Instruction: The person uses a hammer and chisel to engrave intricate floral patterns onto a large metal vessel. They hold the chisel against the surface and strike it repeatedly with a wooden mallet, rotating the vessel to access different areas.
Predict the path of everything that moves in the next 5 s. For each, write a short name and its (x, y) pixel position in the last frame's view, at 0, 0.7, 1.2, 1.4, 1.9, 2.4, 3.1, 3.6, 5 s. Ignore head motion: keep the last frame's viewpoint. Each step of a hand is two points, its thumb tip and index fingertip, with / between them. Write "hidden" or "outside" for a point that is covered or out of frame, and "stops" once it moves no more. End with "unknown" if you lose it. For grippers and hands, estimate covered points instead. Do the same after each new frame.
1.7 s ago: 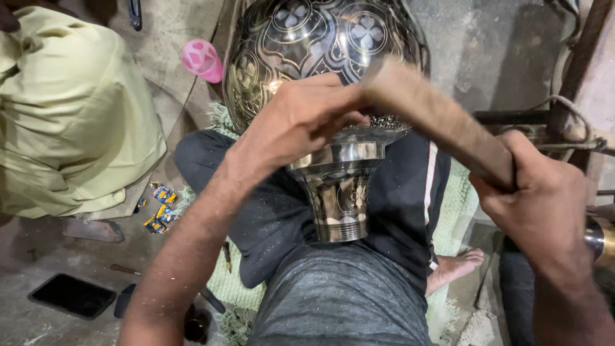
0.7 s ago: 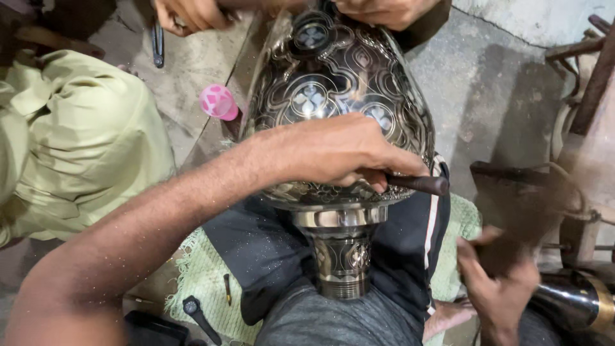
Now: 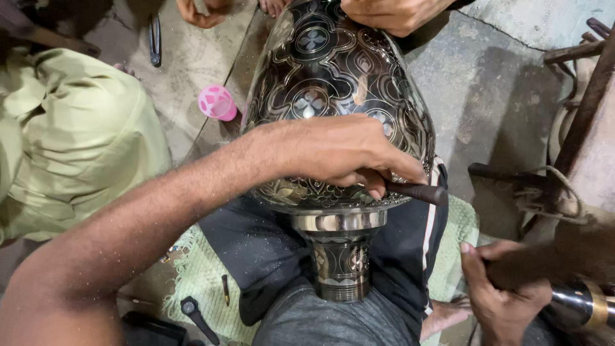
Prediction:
wooden mallet stick: (553, 258) (440, 201) (448, 127) (425, 111) (379, 110) (295, 162) (284, 170) (296, 180) (445, 186)
dark metal chisel: (413, 190) (404, 139) (329, 154) (334, 156) (330, 152) hidden hidden hidden (434, 148)
large engraved metal vessel: (336, 120) (336, 120) (336, 120) (336, 120) (336, 120) (336, 120) (336, 120) (336, 120) (349, 117)
left hand: (387, 192)/(427, 185) (377, 143)/(420, 125) (346, 160)/(332, 133) (347, 157)/(332, 133) (348, 155)/(336, 141) (334, 170)/(325, 173) (336, 170)/(332, 171) (336, 172)/(338, 175) (408, 166)/(439, 141)
right hand: (473, 246)/(486, 253) (421, 248)/(448, 223) (511, 169)/(512, 131) (515, 137)/(525, 129) (479, 126)/(489, 107) (457, 143)/(459, 120) (436, 140)/(449, 125) (459, 149)/(468, 129) (442, 227)/(449, 213)

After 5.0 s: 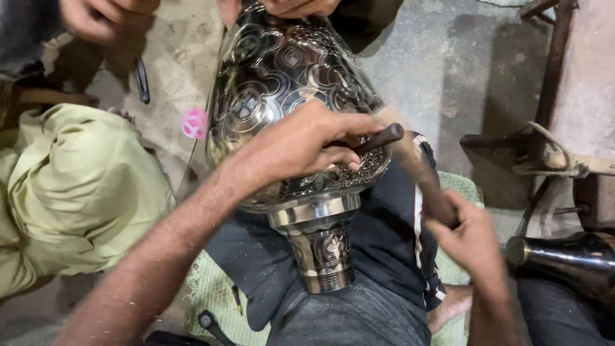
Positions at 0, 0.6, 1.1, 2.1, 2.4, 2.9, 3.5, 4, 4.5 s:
wooden mallet stick: (421, 173) (412, 176) (493, 184) (440, 174) (489, 169) (432, 165) (508, 205) (420, 160) (405, 102)
dark metal chisel: (379, 140) (386, 165) (387, 164) (386, 170) (384, 171) (383, 165) (385, 165) (344, 109) (328, 146)
left hand: (357, 163)/(383, 133) (357, 168)/(392, 151) (361, 170)/(393, 150) (364, 180)/(392, 158) (362, 184)/(392, 159) (358, 180)/(381, 156) (359, 171)/(396, 153) (343, 136)/(350, 98) (340, 153)/(330, 129)
right hand: (425, 216)/(430, 200) (429, 221)/(434, 200) (439, 213)/(448, 203) (437, 193)/(448, 198) (436, 203)/(443, 190) (432, 198)/(441, 195) (435, 205)/(441, 205) (415, 208)/(425, 194) (473, 142)/(478, 123)

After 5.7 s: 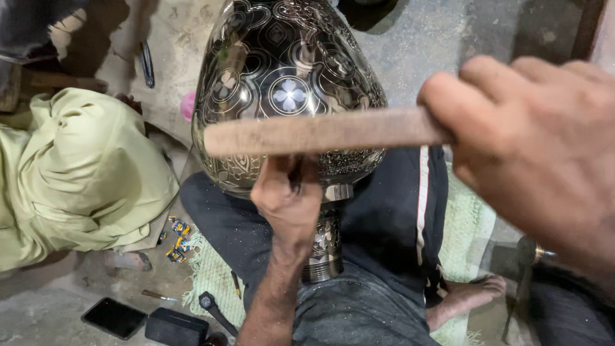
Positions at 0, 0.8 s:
wooden mallet stick: (332, 132) (387, 131)
large engraved metal vessel: (290, 106) (284, 124)
left hand: (307, 151)/(304, 147) (297, 158)/(283, 143)
right hand: (442, 130)/(444, 107) (448, 176)/(464, 149)

